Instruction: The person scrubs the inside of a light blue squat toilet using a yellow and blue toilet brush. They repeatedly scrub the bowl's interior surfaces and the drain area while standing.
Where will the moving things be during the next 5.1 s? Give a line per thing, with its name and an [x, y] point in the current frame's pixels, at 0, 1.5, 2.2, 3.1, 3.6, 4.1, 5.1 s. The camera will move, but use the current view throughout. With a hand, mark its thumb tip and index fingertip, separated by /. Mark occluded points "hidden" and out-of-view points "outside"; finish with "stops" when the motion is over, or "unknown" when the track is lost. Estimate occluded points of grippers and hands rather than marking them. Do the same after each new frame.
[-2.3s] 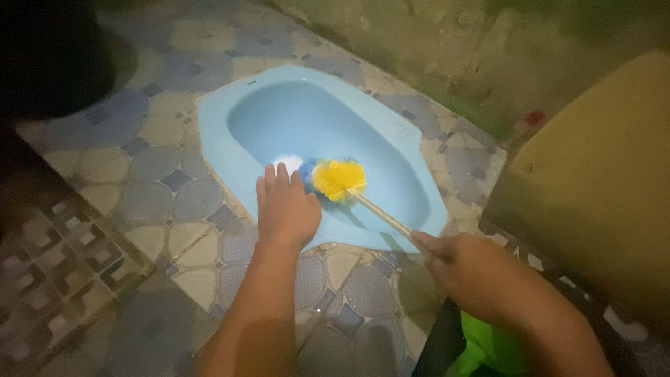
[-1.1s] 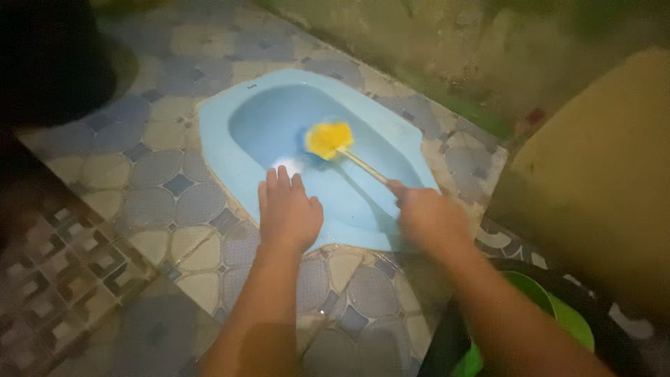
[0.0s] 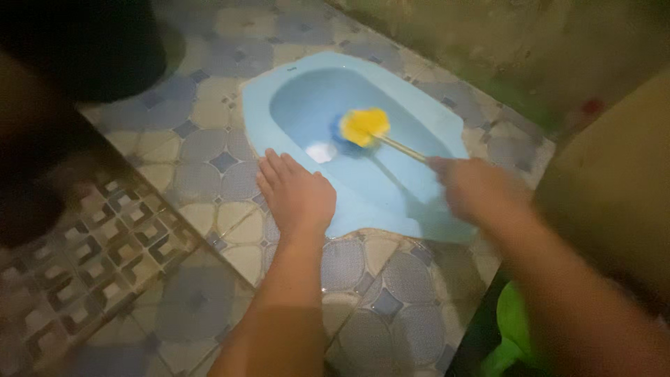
yellow and blue toilet brush: [381, 138] [344, 137] [345, 121] [314, 142] [331, 137] [369, 150] [357, 136]
left hand: [316, 174]/[279, 154] [300, 181]/[274, 154] [298, 180]/[273, 151] [307, 179]/[275, 155] [300, 181]/[275, 154] stops
right hand: [454, 183]/[432, 164] [358, 163]/[349, 163] [354, 156]/[351, 148] [333, 179]/[321, 173] [340, 164]/[334, 163] [352, 191]/[351, 185] [405, 188]/[398, 169]

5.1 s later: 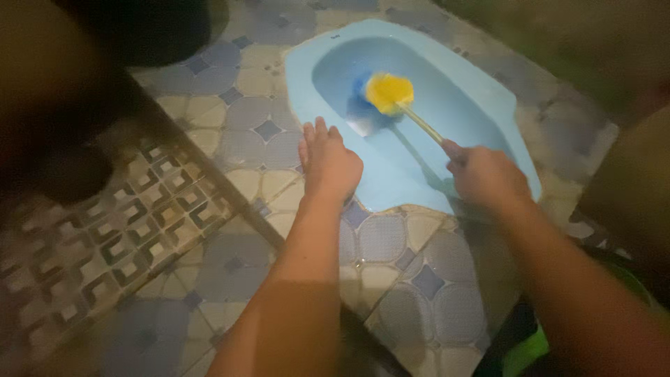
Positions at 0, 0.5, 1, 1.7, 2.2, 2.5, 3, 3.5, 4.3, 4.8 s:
yellow and blue toilet brush: [406, 110] [444, 139] [421, 133] [407, 135] [424, 138] [408, 137] [387, 151] [406, 95] [389, 96] [371, 130]
left hand: [342, 153]/[330, 128] [348, 150]/[323, 126] [350, 148]/[332, 131] [347, 143]/[331, 124] [345, 144]/[330, 127] [342, 142]/[331, 124] [342, 144]/[331, 126] [342, 145]/[332, 125] [340, 143]/[337, 125] [343, 147]/[345, 128]
right hand: [454, 167]/[447, 147] [524, 214]/[506, 186] [492, 197]/[471, 169] [474, 194]/[452, 163] [462, 201]/[458, 187] [459, 189]/[449, 175] [464, 207]/[452, 193] [412, 132]/[402, 126] [400, 127]/[395, 121] [445, 183]/[432, 166]

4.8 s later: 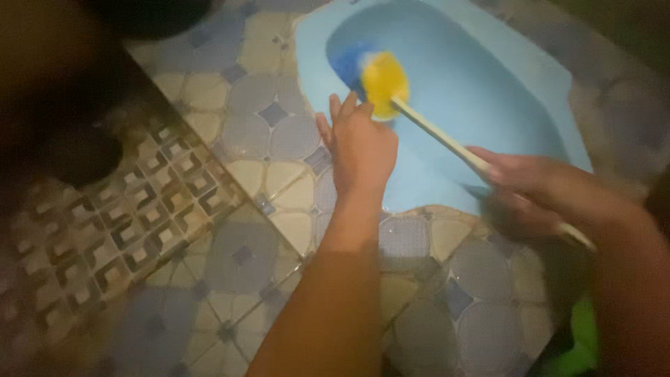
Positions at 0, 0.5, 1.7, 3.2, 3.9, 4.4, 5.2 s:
yellow and blue toilet brush: [403, 108] [416, 85] [433, 66] [474, 121] [461, 128] [490, 127] [521, 141]
right hand: [490, 173]/[473, 152] [446, 140]/[431, 129] [448, 116]/[440, 103] [594, 183]/[559, 156] [551, 212]/[532, 188] [582, 202]/[561, 184] [663, 224]/[623, 203]

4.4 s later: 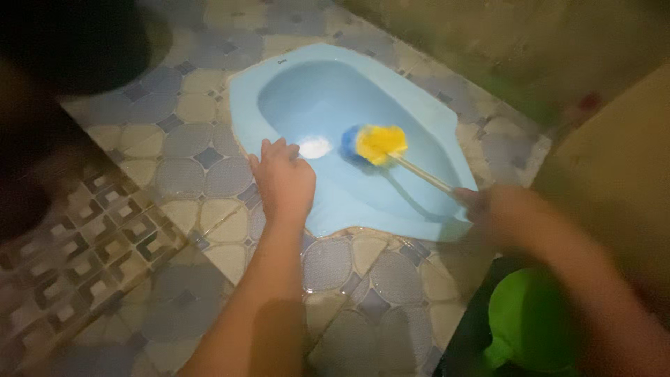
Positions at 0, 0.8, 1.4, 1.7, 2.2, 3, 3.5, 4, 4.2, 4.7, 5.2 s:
yellow and blue toilet brush: [398, 158] [423, 168] [388, 163] [423, 192] [337, 160] [329, 123] [353, 141] [329, 148] [336, 149] stops
right hand: [470, 212]/[457, 199] [523, 222]/[499, 209] [473, 216]/[471, 216] [506, 236]/[499, 235] [390, 190]/[387, 188] [364, 167]/[359, 149] [408, 178]/[394, 165] [364, 161]/[363, 151] [382, 152]/[378, 149] [378, 160]/[376, 157] [374, 171]/[370, 167]

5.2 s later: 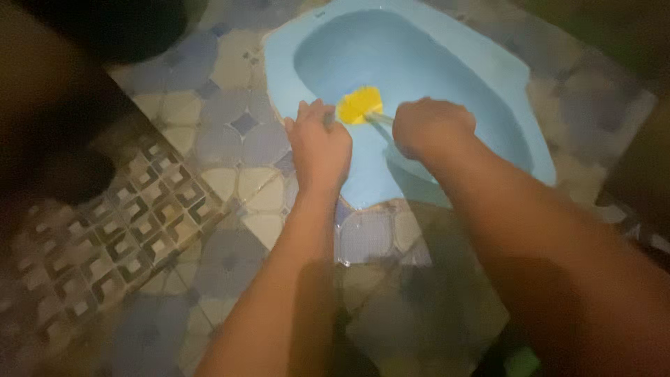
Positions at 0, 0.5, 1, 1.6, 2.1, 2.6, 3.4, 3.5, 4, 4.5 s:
yellow and blue toilet brush: [372, 115] [379, 123] [396, 108] [411, 71] [449, 113] [375, 96] [360, 102] [376, 85] [353, 104] [392, 70]
right hand: [416, 139]/[412, 134] [434, 164]/[420, 154] [461, 130]/[456, 131] [470, 124]/[465, 107] [521, 163]/[516, 164] [419, 144]/[409, 134] [418, 164]/[406, 140] [399, 133]/[394, 114] [416, 169]/[392, 150] [399, 122]/[400, 109]

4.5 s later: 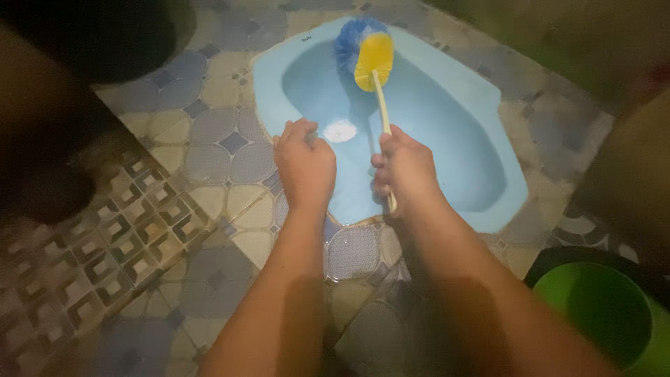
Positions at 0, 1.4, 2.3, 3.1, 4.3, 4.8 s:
yellow and blue toilet brush: [378, 88] [375, 109] [405, 116] [418, 153] [402, 103] [446, 158]
right hand: [385, 136]/[386, 124] [368, 139]/[366, 141] [421, 161]/[413, 160] [394, 223]/[392, 217] [412, 151]/[407, 154] [466, 223]/[456, 227]

